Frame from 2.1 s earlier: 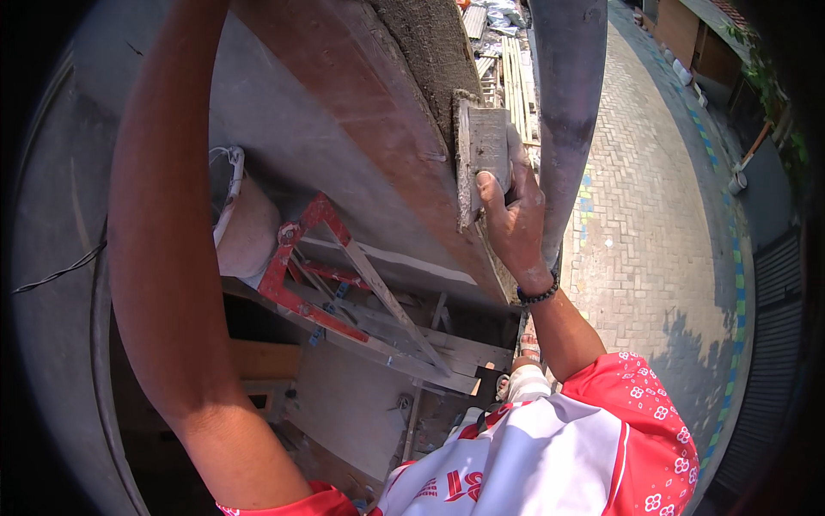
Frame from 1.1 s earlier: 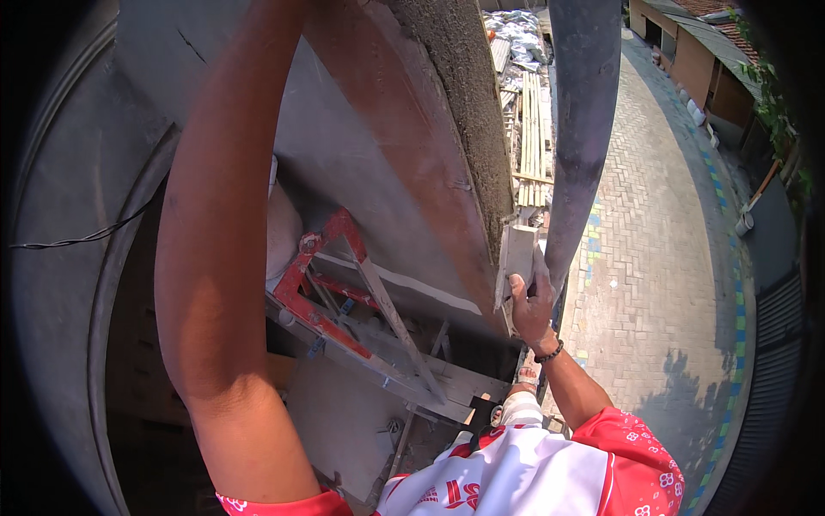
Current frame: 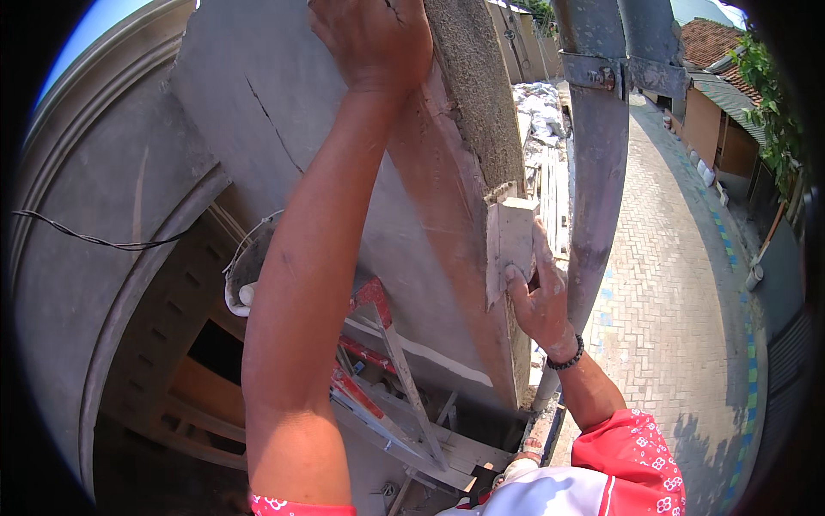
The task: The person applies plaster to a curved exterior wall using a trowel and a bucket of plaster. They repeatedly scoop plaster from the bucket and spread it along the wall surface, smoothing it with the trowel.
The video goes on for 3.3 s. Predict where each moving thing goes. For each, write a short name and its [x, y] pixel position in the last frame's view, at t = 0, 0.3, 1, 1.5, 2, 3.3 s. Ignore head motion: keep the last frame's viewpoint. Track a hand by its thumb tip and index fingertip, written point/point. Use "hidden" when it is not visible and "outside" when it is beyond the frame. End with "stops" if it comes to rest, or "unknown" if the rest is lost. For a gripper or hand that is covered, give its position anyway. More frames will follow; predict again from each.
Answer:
rectangular plastering float: [512, 245] [540, 265] [541, 248] [517, 315] hidden hidden
left hand: outside outside outside outside outside [393, 48]/[339, 14]
right hand: [516, 272]/[539, 221] [540, 289]/[562, 243] [539, 273]/[563, 225] [521, 330]/[540, 295] [513, 276]/[525, 241] [338, 246]/[344, 220]

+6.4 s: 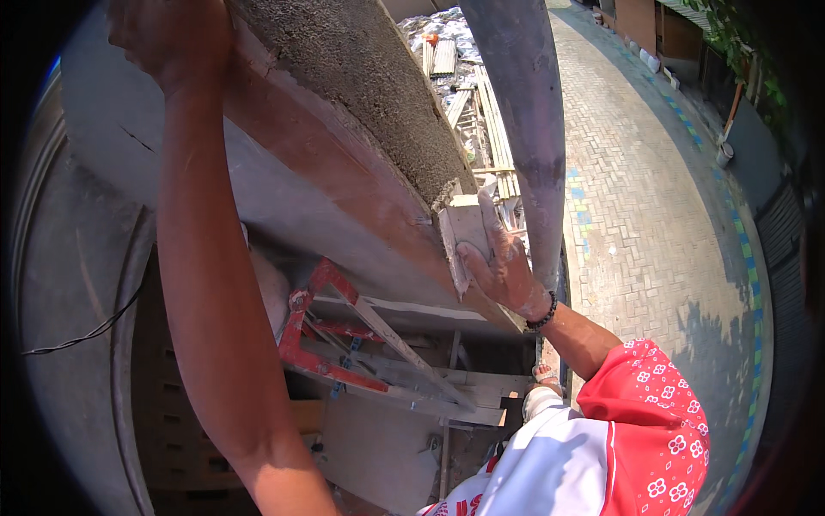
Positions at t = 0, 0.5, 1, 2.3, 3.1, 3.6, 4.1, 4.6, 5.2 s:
rectangular plastering float: [465, 237] [454, 179] [461, 153] [398, 127] [525, 267] [508, 254] [505, 264] [511, 262] [386, 317]
right hand: [477, 247]/[494, 192] [463, 211]/[483, 147] [461, 171]/[493, 93] [425, 166]/[398, 108] [529, 272]/[538, 234] [525, 266]/[519, 233] [520, 268]/[500, 241] [530, 276]/[523, 241] [409, 328]/[388, 300]

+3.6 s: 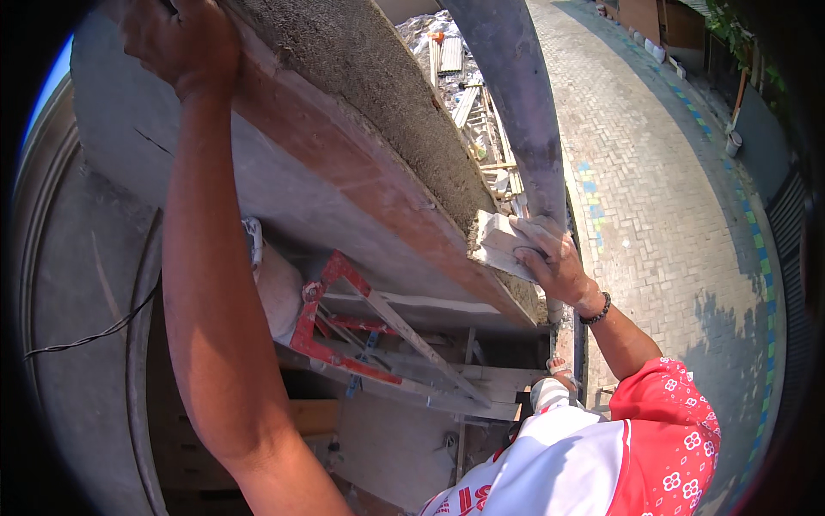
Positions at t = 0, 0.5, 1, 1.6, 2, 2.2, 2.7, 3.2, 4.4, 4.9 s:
rectangular plastering float: [504, 244] [502, 254] [508, 252] [385, 311] [438, 295] [461, 288] [506, 273] [497, 278] [480, 203] [464, 162]
right hand: [522, 255]/[514, 223] [518, 257]/[495, 232] [528, 265]/[518, 230] [409, 321]/[385, 294] [182, 280]/[176, 269] [194, 280]/[194, 277] [499, 279]/[509, 247] [497, 278]/[510, 248] [478, 206]/[490, 185] [461, 176]/[478, 146]

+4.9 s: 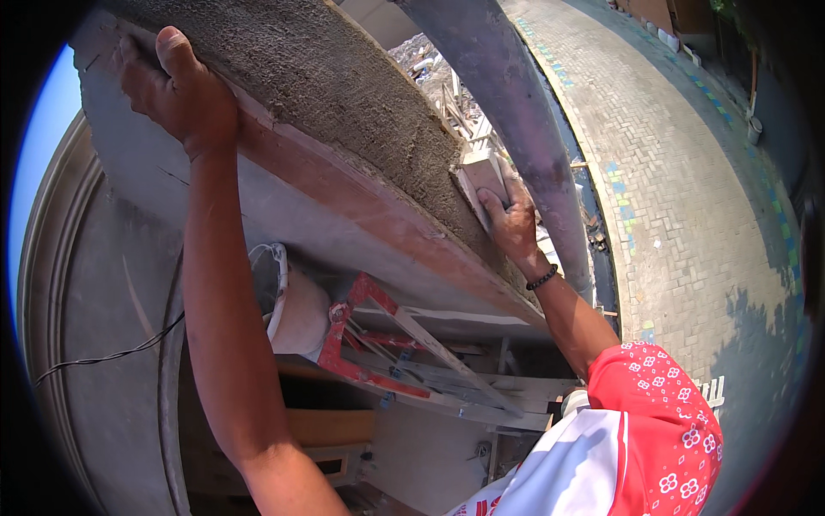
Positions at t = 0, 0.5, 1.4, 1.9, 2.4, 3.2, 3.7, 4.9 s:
rectangular plastering float: [481, 182] [459, 137] [372, 75] [346, 79] [408, 58] [414, 161] [375, 60] outside
left hand: [172, 30]/[135, 37] [176, 27]/[139, 33] [181, 23]/[135, 34] [186, 29]/[137, 41] [184, 29]/[139, 36] [167, 47]/[136, 39] [173, 43]/[140, 37] [179, 52]/[149, 40]
right hand: [478, 197]/[495, 164] [458, 155]/[475, 122] [381, 99]/[402, 48] [359, 97]/[379, 39] [404, 66]/[430, 38] [429, 175]/[442, 126] [387, 69]/[411, 32] outside

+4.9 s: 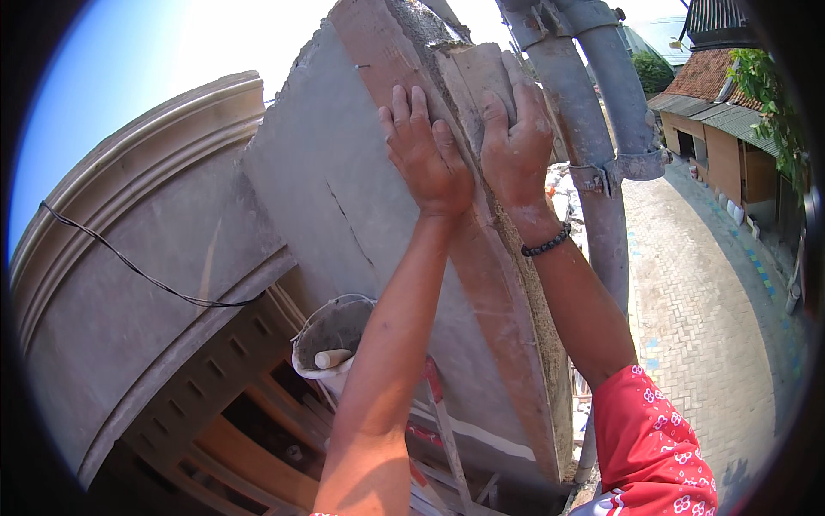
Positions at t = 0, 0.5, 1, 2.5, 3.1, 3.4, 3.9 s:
rectangular plastering float: [478, 88] [509, 150] [524, 182] [514, 112] [547, 194] [556, 250] [541, 194]
right hand: [497, 106]/[509, 61] [511, 158]/[525, 112] [526, 196]/[546, 152] [513, 114]/[532, 86] [548, 200]/[564, 176] [555, 249]/[572, 229] [547, 201]/[556, 167]

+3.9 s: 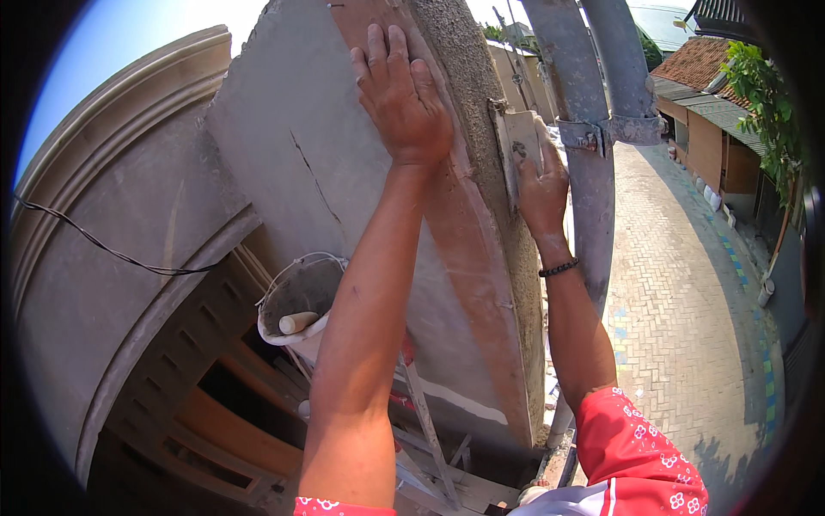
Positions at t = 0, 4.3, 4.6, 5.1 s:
rectangular plastering float: [518, 151] [643, 363] [634, 343] [613, 317]
left hand: [420, 61]/[392, 37] [332, 199]/[309, 161] [268, 267]/[240, 243] [268, 306]/[239, 308]
right hand: [524, 159]/[535, 125] [650, 379]/[640, 361] [648, 359]/[641, 333] [630, 323]/[620, 291]

